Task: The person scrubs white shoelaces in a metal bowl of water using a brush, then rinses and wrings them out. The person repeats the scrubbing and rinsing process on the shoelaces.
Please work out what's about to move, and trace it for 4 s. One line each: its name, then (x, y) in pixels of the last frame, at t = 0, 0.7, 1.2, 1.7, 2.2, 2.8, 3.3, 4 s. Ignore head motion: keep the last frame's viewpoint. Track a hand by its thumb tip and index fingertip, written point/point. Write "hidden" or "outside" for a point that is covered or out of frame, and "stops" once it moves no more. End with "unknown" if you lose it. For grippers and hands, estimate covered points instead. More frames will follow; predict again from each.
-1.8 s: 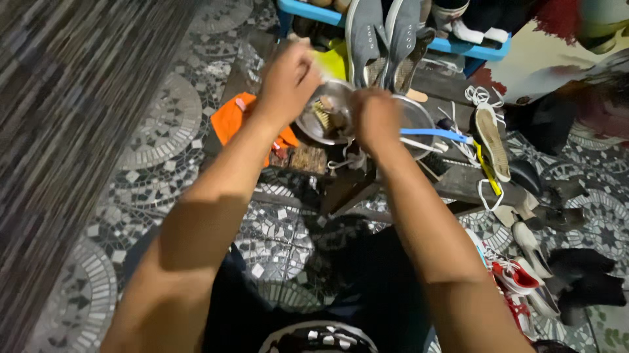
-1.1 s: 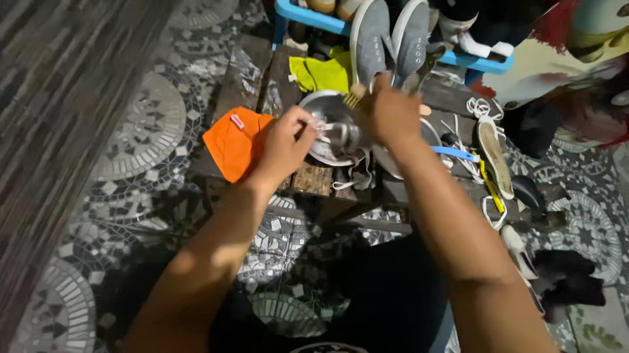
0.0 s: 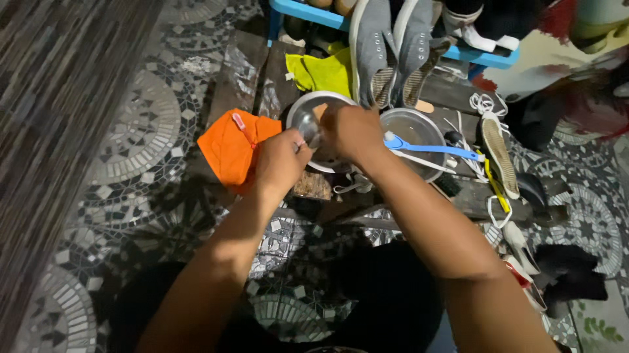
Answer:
wooden scrub brush: (323, 120) (317, 139) (313, 141) (311, 145) (311, 148) (316, 132) (304, 126) (310, 133)
bunch of white shoelaces: (299, 146) (301, 146) (300, 147) (298, 149) (297, 153) (299, 141) (290, 133) (219, 85)
left hand: (304, 146)/(301, 150) (301, 146)/(298, 152) (300, 143)/(297, 147) (293, 143)/(291, 149) (293, 141)/(292, 148) (292, 134)/(286, 131) (285, 123)/(286, 123) (179, 50)/(180, 53)
right hand: (316, 136)/(334, 131) (323, 148)/(338, 140) (319, 148)/(327, 144) (310, 149)/(317, 131) (319, 146)/(321, 137) (324, 143)/(324, 120) (310, 136)/(316, 123) (317, 138)/(330, 137)

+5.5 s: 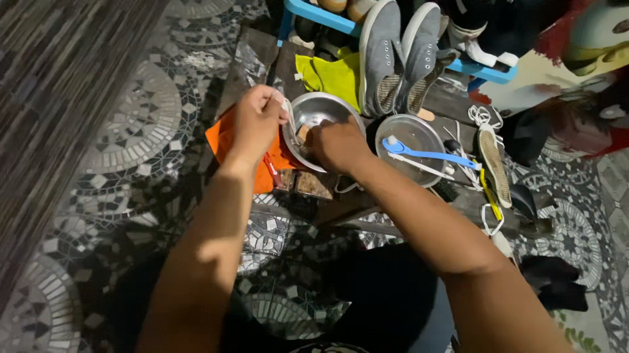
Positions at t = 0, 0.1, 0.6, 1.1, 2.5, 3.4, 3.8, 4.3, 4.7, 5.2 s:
wooden scrub brush: (306, 136) (307, 137) (326, 124) (337, 116) (336, 112) (335, 113) (324, 121) (306, 137) (303, 136) (327, 108)
bunch of white shoelaces: (289, 118) (290, 118) (313, 75) (316, 150) (313, 142) (311, 148) (312, 149) (291, 141) (287, 141) (315, 143)
left hand: (276, 99)/(281, 99) (273, 96)/(280, 94) (321, 33)/(320, 41) (290, 146)/(292, 145) (299, 144)/(291, 137) (310, 124)/(303, 121) (304, 122)/(298, 121) (289, 142)/(275, 134) (285, 141)/(269, 147) (300, 129)/(291, 135)
right hand: (309, 146)/(316, 143) (312, 145)/(317, 143) (322, 118)/(336, 128) (345, 121)/(343, 106) (344, 115)/(345, 96) (341, 120)/(341, 103) (333, 130)/(327, 113) (318, 145)/(310, 127) (315, 145)/(307, 126) (332, 115)/(334, 101)

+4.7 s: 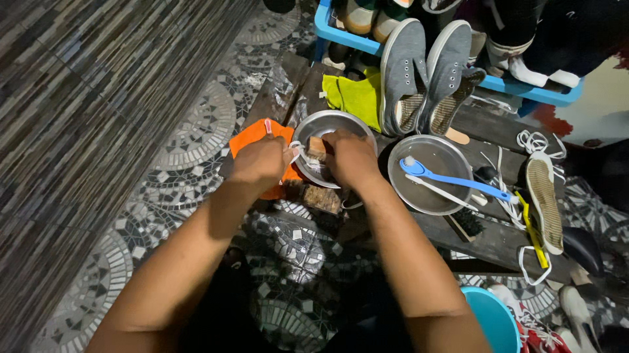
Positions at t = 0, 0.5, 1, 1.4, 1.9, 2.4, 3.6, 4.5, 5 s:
wooden scrub brush: (317, 149) (338, 123) (370, 107) (307, 141) (308, 143) (310, 147) (315, 151) (316, 149) (342, 116)
bunch of white shoelaces: (298, 152) (319, 156) (333, 146) (302, 154) (300, 157) (304, 155) (291, 151) (297, 152) (317, 151)
left hand: (293, 152)/(282, 156) (304, 141)/(298, 146) (319, 127)/(313, 137) (287, 149)/(283, 151) (301, 159)/(291, 145) (284, 151)/(284, 154) (287, 136)/(290, 153) (294, 140)/(296, 152) (305, 144)/(318, 144)
right hand: (328, 159)/(323, 140) (341, 130)/(346, 117) (370, 118)/(377, 102) (313, 149)/(307, 129) (314, 153)/(310, 132) (314, 153)/(307, 134) (319, 144)/(321, 152) (315, 153)/(318, 141) (349, 128)/(347, 116)

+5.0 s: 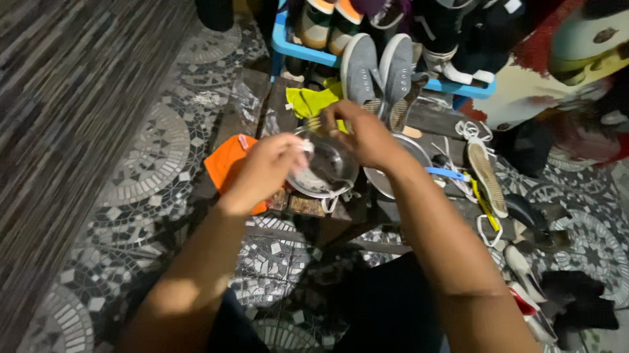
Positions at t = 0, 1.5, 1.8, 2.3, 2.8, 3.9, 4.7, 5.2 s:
wooden scrub brush: (322, 123) (312, 143) (296, 164) (300, 161) (307, 153) (330, 149) (298, 157) (297, 157)
bunch of white shoelaces: (306, 157) (300, 167) (285, 168) (293, 164) (280, 183) (299, 164) (284, 170) (274, 168)
left hand: (294, 151)/(305, 150) (284, 157)/(278, 164) (281, 163)/(273, 170) (284, 158)/(282, 167) (272, 153)/(276, 153) (275, 163)/(268, 171) (274, 168)/(280, 175) (244, 156)/(260, 154)
right hand: (330, 133)/(327, 122) (315, 154)/(315, 143) (305, 172)/(301, 161) (309, 158)/(317, 163) (317, 158)/(323, 156) (331, 147)/(336, 142) (294, 158)/(309, 160) (300, 154)/(309, 157)

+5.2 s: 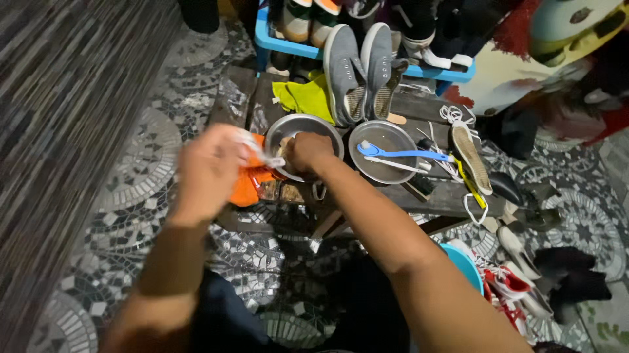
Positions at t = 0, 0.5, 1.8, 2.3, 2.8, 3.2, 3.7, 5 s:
wooden scrub brush: (287, 148) (304, 131) (292, 152) (299, 143) (307, 135) (286, 156) (294, 150) (328, 130)
bunch of white shoelaces: (261, 153) (277, 102) (275, 143) (270, 73) (291, 150) (278, 154) (286, 149) (298, 156)
left hand: (231, 143)/(247, 141) (275, 93)/(285, 100) (265, 136)/(270, 139) (274, 20)/(269, 36) (283, 146)/(276, 155) (277, 155)/(274, 164) (276, 137)/(277, 142) (281, 147)/(275, 154)
right hand: (289, 144)/(299, 148) (301, 132)/(310, 132) (293, 155)/(298, 153) (298, 144)/(310, 150) (300, 142)/(309, 143) (287, 157)/(299, 157) (296, 148)/(307, 154) (323, 128)/(334, 134)

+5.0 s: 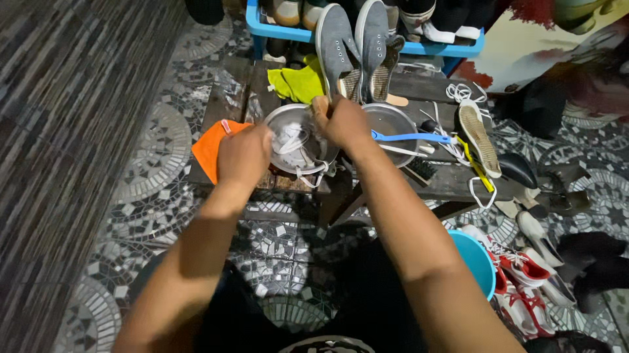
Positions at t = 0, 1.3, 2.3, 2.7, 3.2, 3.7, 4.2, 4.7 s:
wooden scrub brush: (320, 116) (286, 142) (312, 131) (315, 123) (326, 121) (300, 131) (276, 155) (284, 147)
bunch of white shoelaces: (289, 143) (261, 137) (255, 106) (291, 89) (289, 152) (282, 153) (269, 163) (271, 157)
left hand: (271, 134)/(266, 142) (244, 129)/(250, 129) (237, 68)/(236, 84) (281, 55)/(278, 67) (265, 161)/(261, 163) (266, 165)/(264, 164) (265, 163)/(259, 171) (267, 161)/(267, 163)
right hand: (314, 114)/(328, 119) (286, 147)/(296, 147) (311, 127)/(321, 125) (316, 121)/(325, 120) (329, 118)/(335, 117) (303, 135)/(305, 121) (283, 155)/(274, 141) (290, 152)/(294, 143)

